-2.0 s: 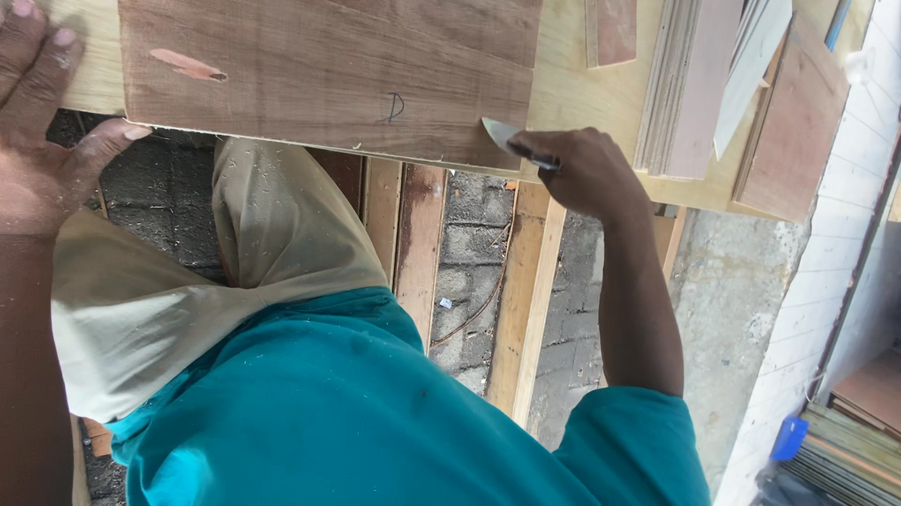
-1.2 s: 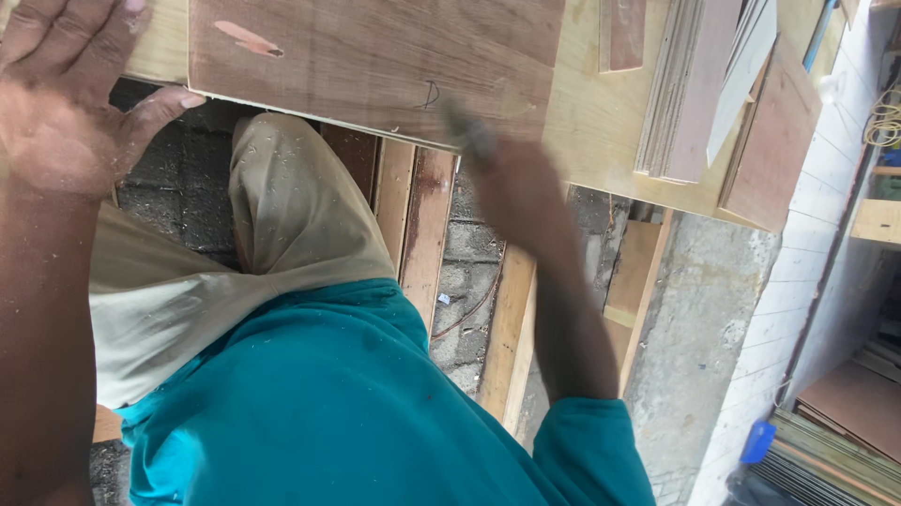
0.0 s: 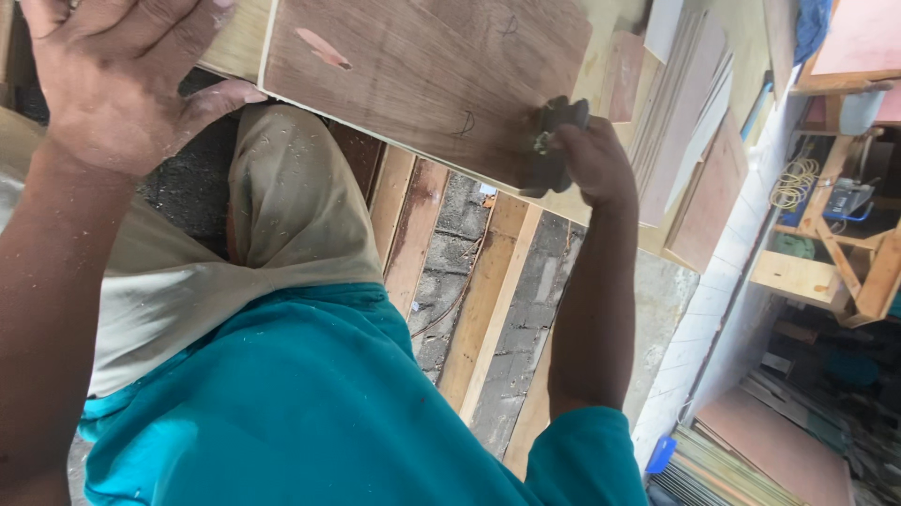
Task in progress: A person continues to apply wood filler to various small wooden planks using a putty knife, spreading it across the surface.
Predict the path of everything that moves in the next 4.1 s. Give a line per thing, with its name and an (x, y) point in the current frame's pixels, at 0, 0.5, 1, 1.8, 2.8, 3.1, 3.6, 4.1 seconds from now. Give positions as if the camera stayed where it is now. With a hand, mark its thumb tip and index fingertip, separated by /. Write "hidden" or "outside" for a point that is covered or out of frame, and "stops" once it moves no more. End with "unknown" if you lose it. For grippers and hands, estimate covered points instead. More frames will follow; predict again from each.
metal putty knife: (555, 143) (341, 73) (343, 4) (356, 143) (435, 76) (433, 102) (537, 162) (480, 205)
left hand: (273, 90)/(218, 5) (232, 119)/(202, 10) (163, 162)/(123, 119) (156, 172)/(123, 136) (187, 183)/(158, 149) (200, 168)/(178, 137) (158, 156)/(114, 117) (375, 185)/(332, 133)
right hand: (555, 141)/(540, 140) (329, 22)/(347, 83) (360, 47)/(327, 34) (371, 196)/(325, 145) (484, 100)/(428, 93) (461, 138)/(425, 136) (548, 178)/(546, 182) (479, 232)/(478, 239)

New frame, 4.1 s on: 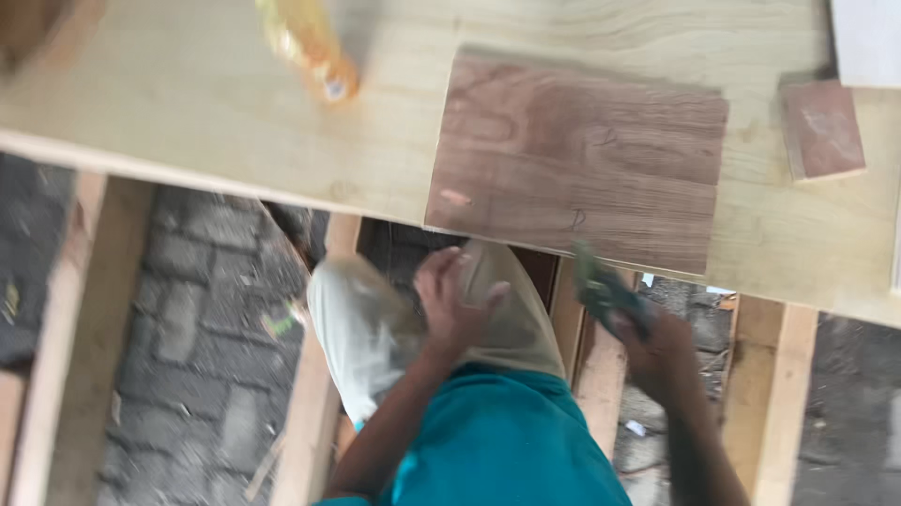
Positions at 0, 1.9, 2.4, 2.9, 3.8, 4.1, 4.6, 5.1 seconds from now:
metal putty knife: (608, 292) hidden (790, 367) outside (817, 387) (675, 386) (725, 378) (681, 356)
narrow pinkish plywood plank marked D: outside outside outside outside outside (686, 182) (578, 173) (468, 192)
left hand: (497, 283)/(460, 251) (495, 127)/(493, 115) unknown

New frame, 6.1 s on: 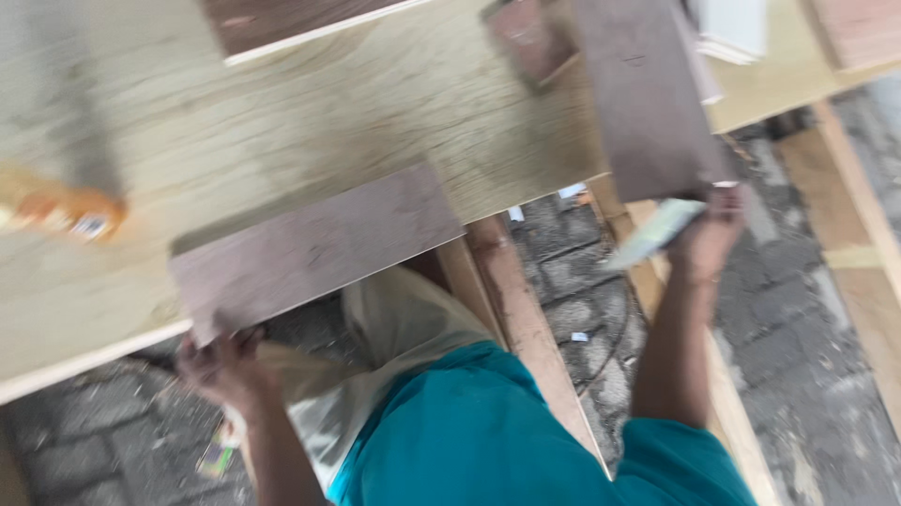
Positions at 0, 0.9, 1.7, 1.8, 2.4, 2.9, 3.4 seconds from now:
metal putty knife: (656, 233) (474, 143) (497, 269) (502, 263) (472, 213) stops
narrow pinkish plywood plank marked D: (318, 250) (326, 246) (330, 231) (333, 229) (344, 223) (338, 221) (333, 221)
narrow pinkish plywood plank marked D: (648, 84) (320, 150) (302, 141) stops
left hand: (223, 321)/(194, 330) (280, 298)/(210, 287) (275, 295)/(206, 267) (245, 287)/(196, 267) (219, 244)/(196, 235) (216, 240)/(193, 234) (213, 234)/(196, 231)
right hand: (684, 192)/(699, 175) (433, 92)/(435, 87) (463, 229)/(469, 184) (470, 215)/(471, 178) (454, 159)/(457, 135) (452, 157)/(455, 136) (445, 158)/(444, 143)

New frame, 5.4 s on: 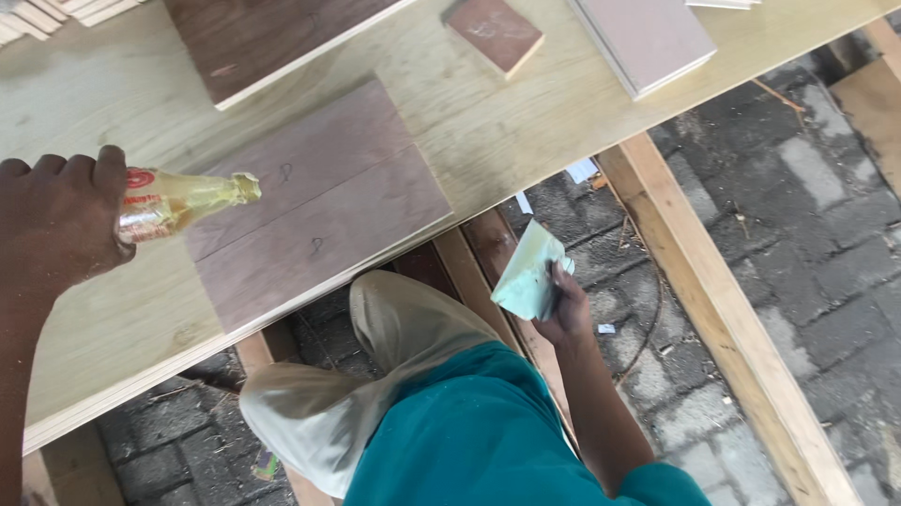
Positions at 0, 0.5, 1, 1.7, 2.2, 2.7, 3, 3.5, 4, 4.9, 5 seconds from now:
metal putty knife: (531, 273) (550, 125) (556, 129) (554, 128) (553, 131) (512, 115) (352, 130) (294, 173) (330, 177) (393, 214) (392, 212)
plastic bottle of amber glue: (127, 208) (140, 208) (123, 190) (148, 183) (164, 182) (152, 183) (178, 201) (113, 196) (18, 296) (2, 304) (2, 304)
left hand: (112, 238)/(102, 162) (120, 225)/(127, 168) (104, 201)/(122, 161) (150, 199)/(148, 165) (170, 216)/(147, 164) (179, 212)/(145, 161) (207, 231)/(168, 176) (196, 221)/(126, 176) (96, 269)/(20, 294) (329, 292)/(287, 214) (327, 293)/(286, 214)
right hand: (555, 266)/(537, 247) (575, 122)/(572, 117) (577, 124)/(575, 122) (574, 127)/(576, 117) (573, 129)/(568, 128) (524, 126)/(536, 94) (363, 141)/(354, 120) (320, 175)/(294, 168) (353, 168)/(319, 176) (412, 244)/(376, 229) (408, 240)/(376, 224)

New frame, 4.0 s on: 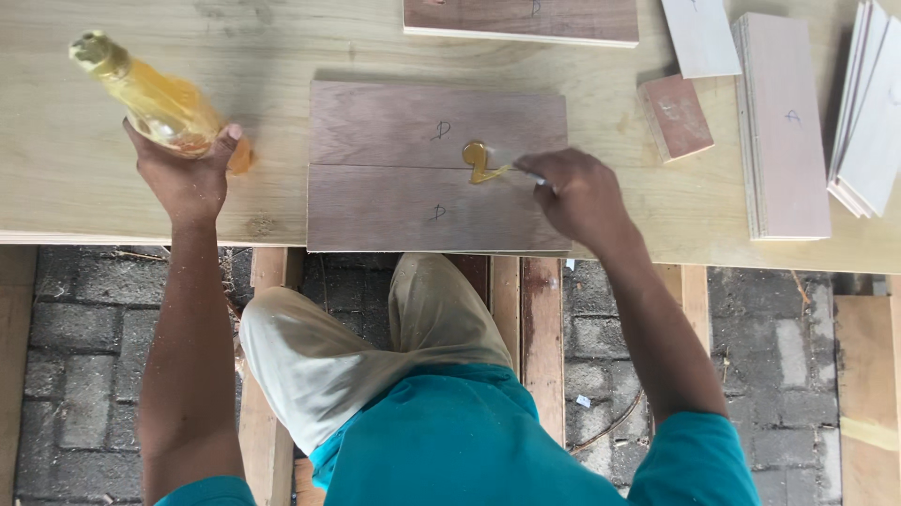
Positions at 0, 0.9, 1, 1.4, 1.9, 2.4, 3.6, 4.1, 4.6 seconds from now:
metal putty knife: (524, 173) (530, 227) (529, 225) (512, 173) (482, 232) (487, 174) (481, 131) (470, 186) (506, 168)
plastic bottle of amber glue: (172, 112) (213, 151) stops
left hand: (239, 123)/(154, 105) (430, 263)/(433, 172) (427, 262)/(432, 171) (424, 259)/(429, 170) stops
right hand: (549, 177)/(516, 166) (528, 261)/(509, 232) (526, 256)/(511, 228) (540, 204)/(514, 179) (495, 250)/(469, 232) (506, 183)/(480, 171) (527, 152)/(488, 131) (487, 195)/(462, 187) (542, 191)/(510, 163)

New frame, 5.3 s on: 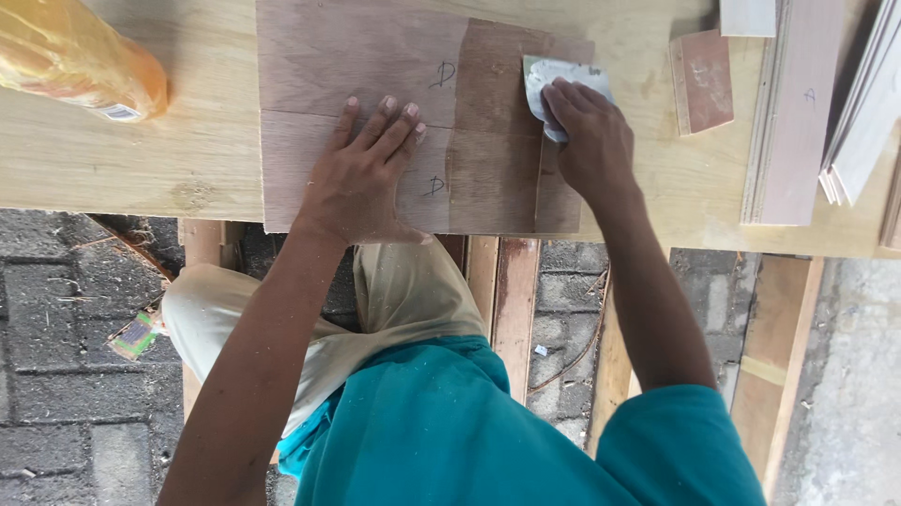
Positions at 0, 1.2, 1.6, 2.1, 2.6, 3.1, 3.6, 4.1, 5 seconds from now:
metal putty knife: (563, 93) (560, 79) (571, 52) (562, 101) (567, 104) (556, 172) (587, 193) (554, 185) (611, 241)
right hand: (559, 115)/(544, 89) (586, 77)/(558, 77) (625, 53)/(564, 57) (566, 130)/(550, 106) (621, 112)/(559, 106) (593, 189)/(551, 175) (617, 203)/(574, 189) (594, 215)/(552, 187) (622, 249)/(600, 221)

